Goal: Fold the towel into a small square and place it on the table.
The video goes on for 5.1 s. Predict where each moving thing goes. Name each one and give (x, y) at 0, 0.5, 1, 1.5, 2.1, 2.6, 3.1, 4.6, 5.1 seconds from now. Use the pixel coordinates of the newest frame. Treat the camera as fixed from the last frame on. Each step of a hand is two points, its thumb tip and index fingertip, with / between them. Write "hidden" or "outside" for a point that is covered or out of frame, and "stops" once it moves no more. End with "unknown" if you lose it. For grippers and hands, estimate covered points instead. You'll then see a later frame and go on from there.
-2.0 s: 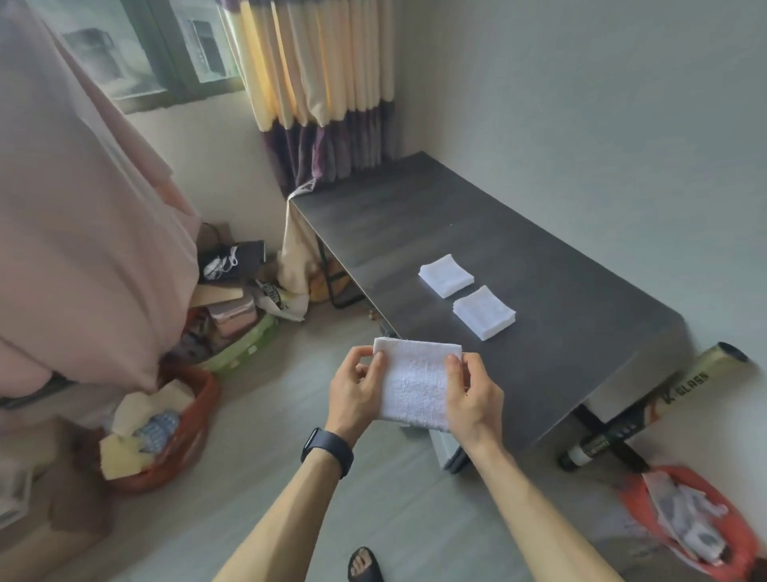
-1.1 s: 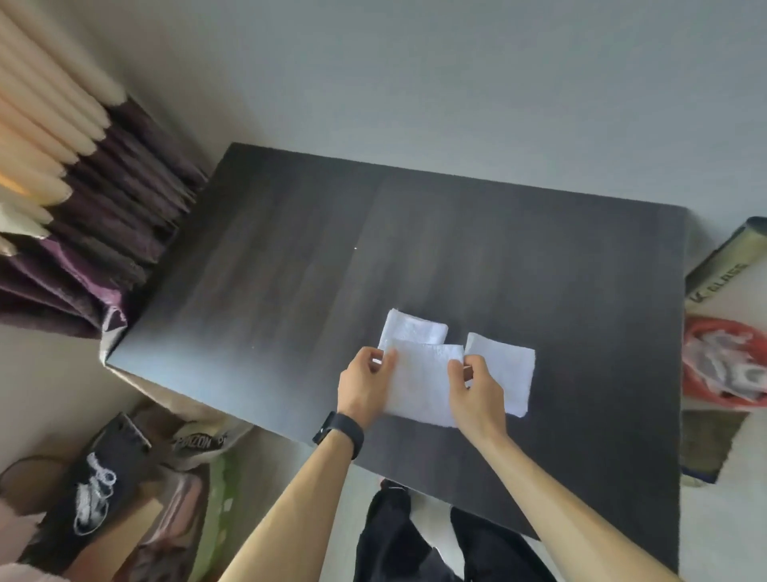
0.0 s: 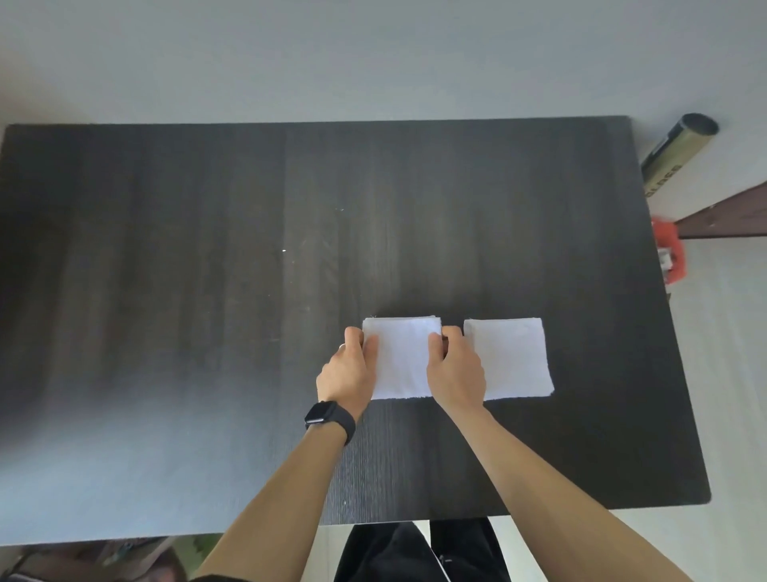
left hand: (369, 337)/(358, 351) (372, 332)/(362, 347) (397, 360)/(387, 322) (400, 353)/(385, 312) (426, 379)/(426, 327) outside unknown
right hand: (440, 333)/(438, 342) (442, 329)/(442, 339) (417, 351)/(423, 326) (413, 351)/(427, 320) (483, 392)/(498, 350) outside unknown

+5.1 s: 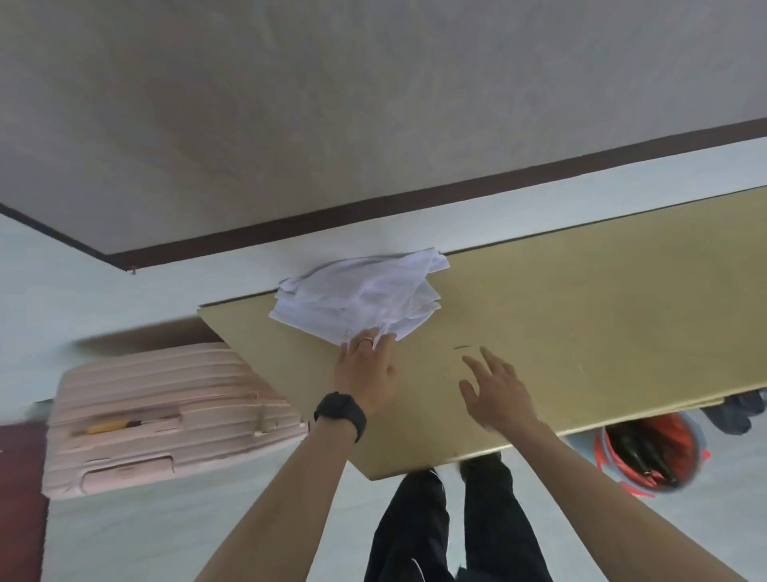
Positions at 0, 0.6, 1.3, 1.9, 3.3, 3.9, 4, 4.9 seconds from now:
white towel: (372, 290) (385, 283) (473, 276) (582, 299) (495, 348) (489, 352) stops
left hand: (387, 361)/(391, 332) (389, 290)/(386, 289) (447, 153)/(449, 165) (484, 288)/(491, 285) (445, 371)/(432, 370) (439, 385)/(431, 390) (440, 386)/(432, 390) (486, 366)/(463, 335)
right hand: (463, 380)/(465, 354) (445, 359)/(454, 327) (480, 191)/(460, 191) (705, 259)/(676, 257) (564, 344)/(563, 344) (554, 356)/(553, 357) (557, 357)/(555, 357) (498, 357)/(507, 320)

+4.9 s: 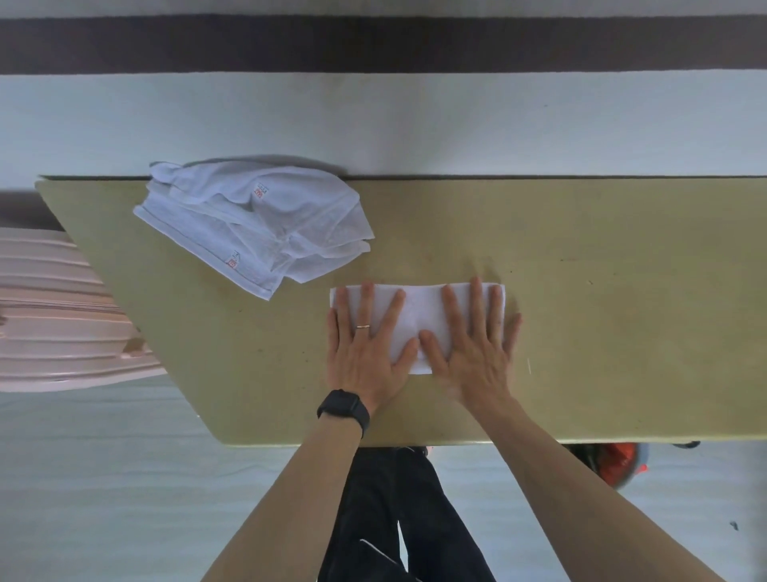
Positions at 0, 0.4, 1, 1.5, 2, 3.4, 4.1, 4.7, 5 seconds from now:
white towel: (417, 326) (439, 329) (444, 317) (430, 362) (433, 365) (430, 337) (426, 337) (432, 335) (433, 337)
left hand: (410, 341)/(393, 294) (410, 329)/(412, 293) (425, 400)/(430, 367) (389, 441)/(410, 431) (407, 398)/(403, 391) (412, 284)/(401, 291) (417, 342)/(416, 301) (412, 340)/(409, 294) (411, 319)/(379, 317)
right hand: (428, 333)/(455, 288) (465, 343)/(490, 312) (451, 419)/(466, 372) (473, 436)/(455, 427) (467, 413)/(463, 405) (480, 308)/(475, 315) (443, 341)/(451, 306) (456, 332)/(471, 294) (457, 329)/(484, 325)

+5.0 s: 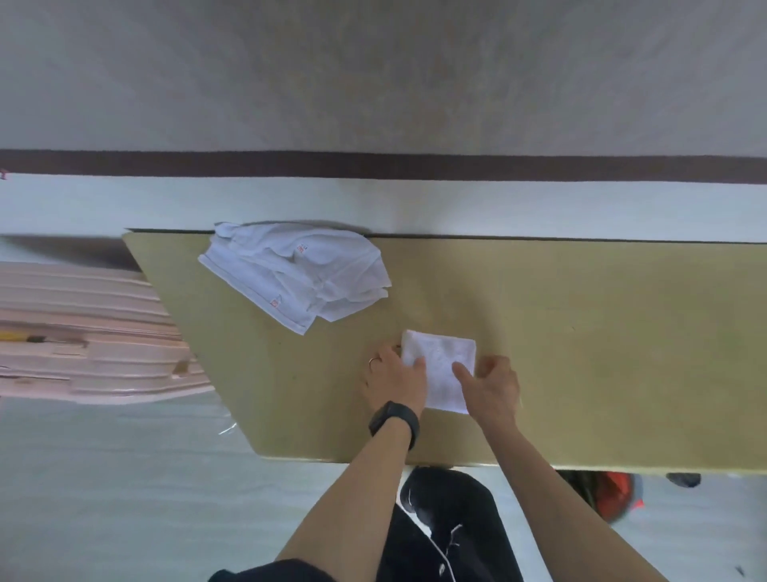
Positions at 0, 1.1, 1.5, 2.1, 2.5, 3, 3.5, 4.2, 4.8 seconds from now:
white towel: (439, 371) (321, 449) hidden hidden hidden hidden hidden outside outside
left hand: (420, 356)/(394, 352) (280, 467)/(283, 460) unknown
right hand: (459, 365)/(482, 362) (343, 404)/(357, 408) unknown

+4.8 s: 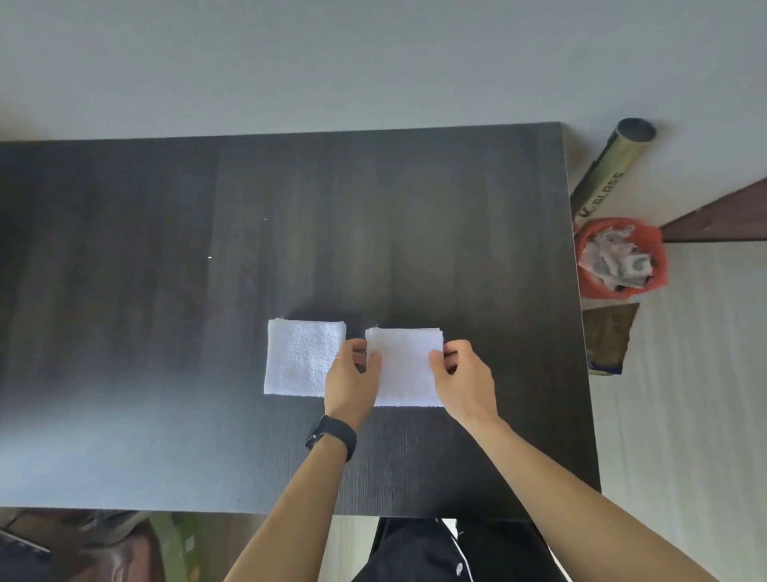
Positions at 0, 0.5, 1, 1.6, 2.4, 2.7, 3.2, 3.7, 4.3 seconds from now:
left hand: (375, 350)/(366, 345) (391, 366)/(380, 327) (408, 369)/(401, 327) outside unknown
right hand: (436, 351)/(443, 355) (419, 355)/(429, 325) (469, 359)/(480, 325) unknown

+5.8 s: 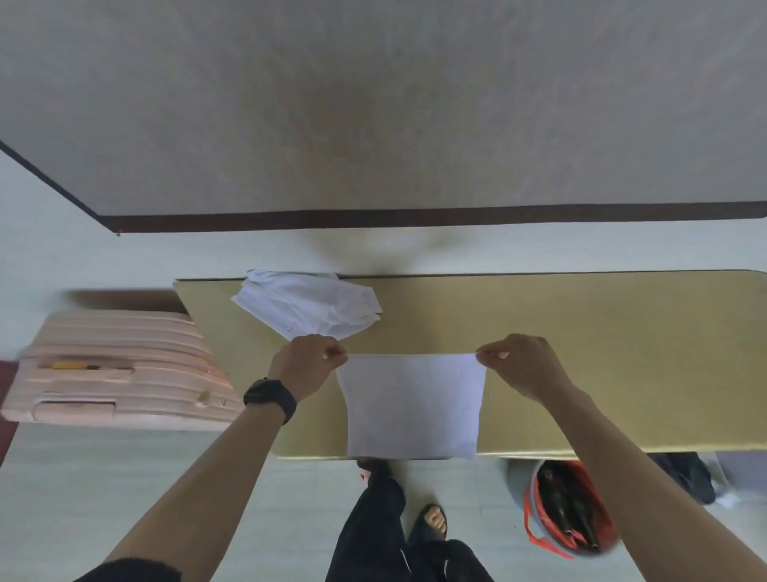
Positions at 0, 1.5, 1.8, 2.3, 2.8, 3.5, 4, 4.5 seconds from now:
white towel: (412, 404) (408, 381) (408, 381) (408, 399) (413, 426) (417, 375) (416, 374) (431, 354)
left hand: (346, 352)/(344, 357) (353, 408)/(347, 410) (354, 406)/(348, 410) (370, 467)/(359, 433) (347, 439)/(348, 443) (361, 348)/(366, 351) (408, 381)/(407, 353) (415, 386)/(406, 361)
right hand: (481, 355)/(475, 355) (471, 393)/(469, 392) (470, 393)/(470, 393) (446, 453)/(454, 419) (478, 437)/(475, 435) (463, 347)/(457, 344) (430, 386)/(447, 366) (433, 346)/(427, 320)

